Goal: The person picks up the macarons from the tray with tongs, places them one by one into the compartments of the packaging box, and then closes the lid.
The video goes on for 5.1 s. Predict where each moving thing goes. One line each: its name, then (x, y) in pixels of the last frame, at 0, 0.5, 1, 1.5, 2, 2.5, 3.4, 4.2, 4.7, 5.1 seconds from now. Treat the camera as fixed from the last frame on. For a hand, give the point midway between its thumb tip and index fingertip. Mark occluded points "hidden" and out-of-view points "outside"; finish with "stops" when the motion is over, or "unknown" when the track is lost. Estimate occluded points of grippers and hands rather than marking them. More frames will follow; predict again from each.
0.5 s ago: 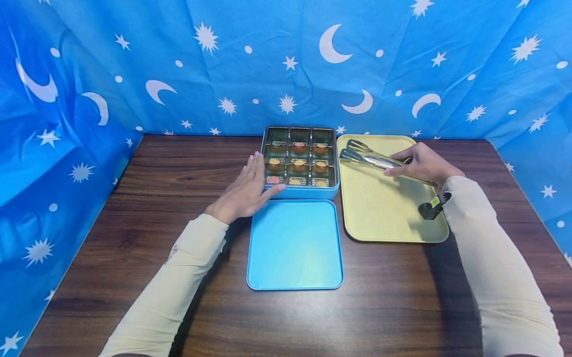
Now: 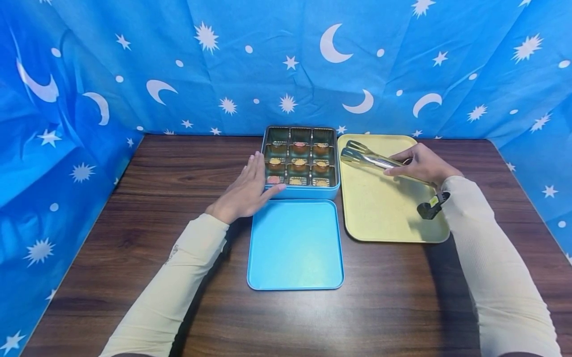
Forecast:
metal tongs: (387, 163) (389, 160) (391, 150) (385, 141) (365, 135) (334, 133) (313, 132) (326, 132) (368, 141) (412, 156)
green macaron: hidden (352, 151) (352, 143) (346, 133) hidden hidden (277, 144) stops
right hand: (371, 167) (374, 165) (376, 154) (369, 145) (352, 141) (324, 140) (303, 137) (316, 138) (352, 146) (395, 160)

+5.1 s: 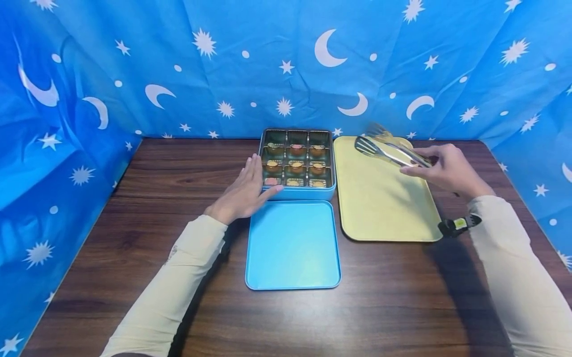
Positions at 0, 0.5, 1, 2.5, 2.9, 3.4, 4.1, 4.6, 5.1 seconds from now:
metal tongs: (406, 157) (446, 179) (459, 193) (464, 200) (466, 202) stops
right hand: (390, 161) (428, 181) (442, 192) (442, 207) (446, 204) (440, 188) (364, 212) (332, 229) (323, 235)

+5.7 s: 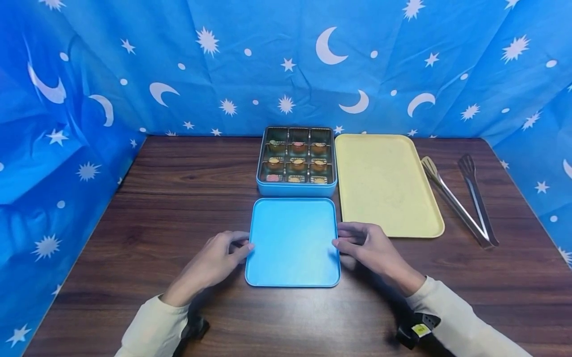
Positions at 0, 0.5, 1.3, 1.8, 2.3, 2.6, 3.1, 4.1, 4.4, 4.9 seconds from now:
blue square box lid: (293, 241) (292, 240) (302, 206) (309, 145) (311, 113) (308, 109) (305, 110) (300, 126) (301, 131) (299, 146)
left hand: (240, 238) (239, 237) (241, 203) (246, 148) (255, 122) (256, 116) (250, 113) (254, 132) (257, 142) (258, 157)
right hand: (322, 231) (324, 228) (337, 197) (345, 142) (345, 112) (339, 106) (332, 107) (320, 127) (318, 137) (313, 158)

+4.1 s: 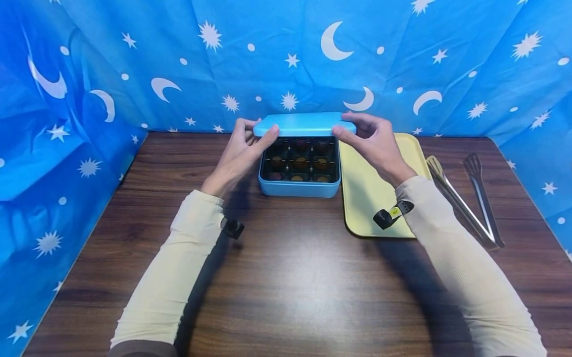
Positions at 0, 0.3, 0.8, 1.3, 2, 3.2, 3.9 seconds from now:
blue square box lid: (304, 124) (305, 129) (302, 143) (302, 148) (300, 149) (300, 150) hidden
left hand: (257, 129) (260, 139) (261, 155) (262, 162) (259, 160) (264, 142) unknown
right hand: (324, 125) (322, 135) (316, 156) (313, 166) (313, 164) (307, 145) unknown

